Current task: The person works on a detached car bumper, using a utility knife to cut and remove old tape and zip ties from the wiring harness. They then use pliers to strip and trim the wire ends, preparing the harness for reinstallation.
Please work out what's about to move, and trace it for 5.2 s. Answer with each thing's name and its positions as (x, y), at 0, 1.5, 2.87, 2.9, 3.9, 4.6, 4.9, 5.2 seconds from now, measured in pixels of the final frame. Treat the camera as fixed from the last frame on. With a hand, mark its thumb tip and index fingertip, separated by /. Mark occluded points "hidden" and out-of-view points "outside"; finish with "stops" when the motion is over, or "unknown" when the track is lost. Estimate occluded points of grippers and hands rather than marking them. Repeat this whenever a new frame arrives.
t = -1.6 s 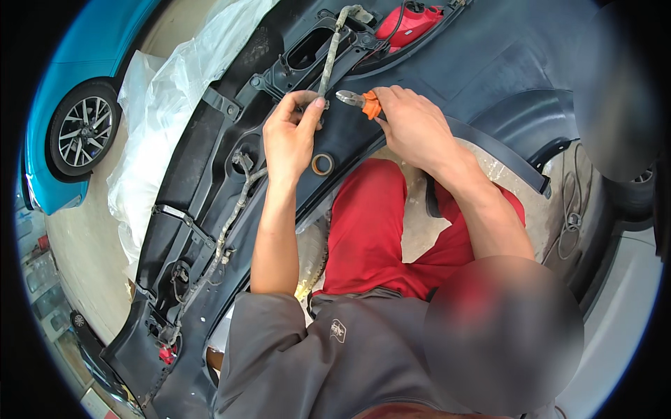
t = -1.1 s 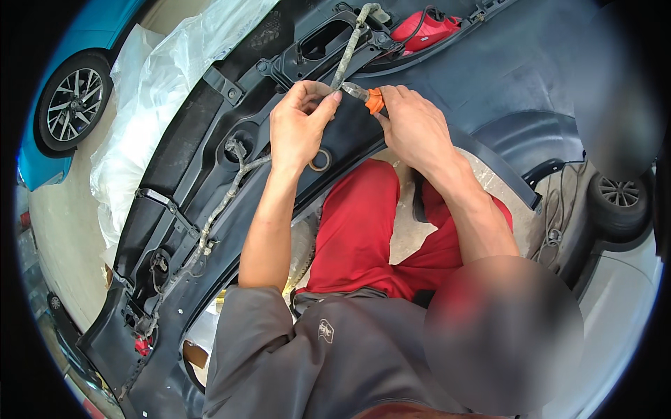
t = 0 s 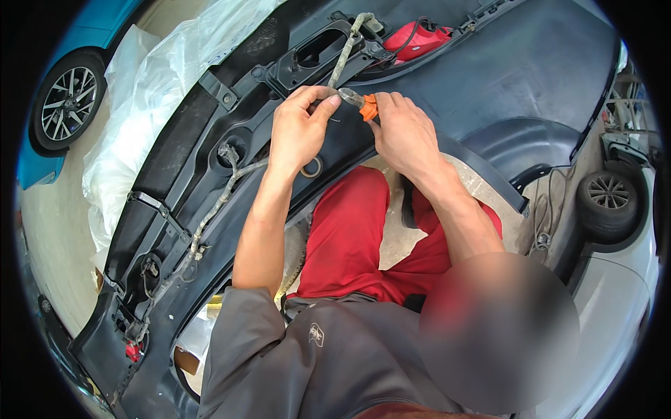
orange-handled cutting pliers: (369, 107) (362, 103) (331, 130) (337, 126) (411, 182) (372, 132) (366, 128) (362, 123)
gray taped wiring harness: (327, 93) (325, 94) (315, 100) (311, 99) (317, 105) (321, 103) stops
left hand: (337, 101)/(335, 96) (332, 104)/(330, 100) (331, 104)/(311, 119) (329, 103)/(308, 118) (326, 120)/(329, 109) (336, 115)/(334, 106) (337, 115)/(335, 106) (335, 113)/(332, 100)
right hand: (373, 122)/(380, 105) (378, 111)/(374, 97) (308, 141)/(313, 123) (314, 132)/(319, 115) (425, 192)/(423, 183) (372, 141)/(379, 130) (365, 137)/(372, 122) (360, 132)/(371, 118)

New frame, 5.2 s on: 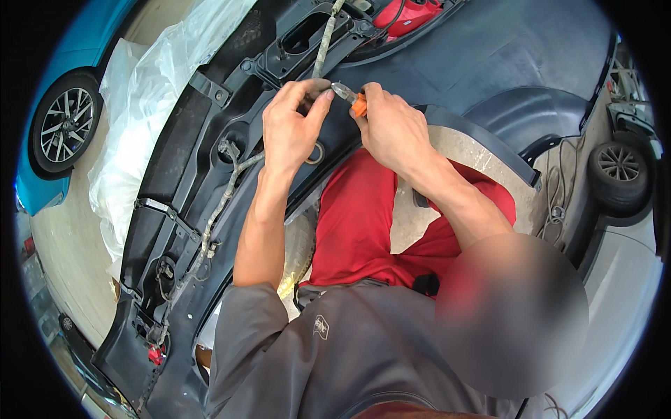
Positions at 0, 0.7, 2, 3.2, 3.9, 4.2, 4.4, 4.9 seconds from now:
orange-handled cutting pliers: (360, 104) (356, 103) (340, 109) (370, 96) (364, 115) (358, 112) (357, 110) (357, 103)
left hand: (329, 96)/(325, 84) (326, 94)/(322, 87) (318, 96)/(315, 94) (310, 67)/(332, 84) (319, 89)/(333, 90) (324, 92)/(329, 95) (327, 93)/(328, 93) (326, 87)/(328, 86)
right hand: (358, 114)/(368, 98) (362, 113)/(368, 93) (353, 113)/(356, 96) (346, 105)/(347, 96) (352, 126)/(358, 102) (347, 126)/(352, 105) (343, 128)/(349, 113) (344, 115)/(353, 97)

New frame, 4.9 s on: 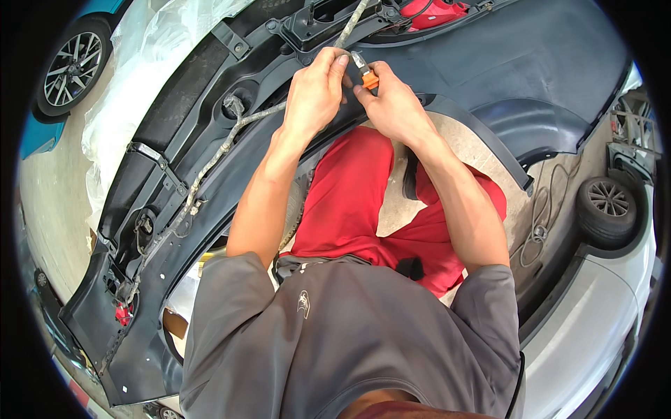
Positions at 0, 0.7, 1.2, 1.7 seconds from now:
orange-handled cutting pliers: (370, 81) (362, 83) (353, 92) (390, 78)
left hand: (345, 60)/(345, 60) (342, 62)/(347, 69) (334, 53)/(337, 73) (328, 54)/(338, 74)
right hand: (356, 89)/(366, 76) (352, 91)/(360, 78) (337, 94)/(337, 87) (365, 75)/(371, 73)

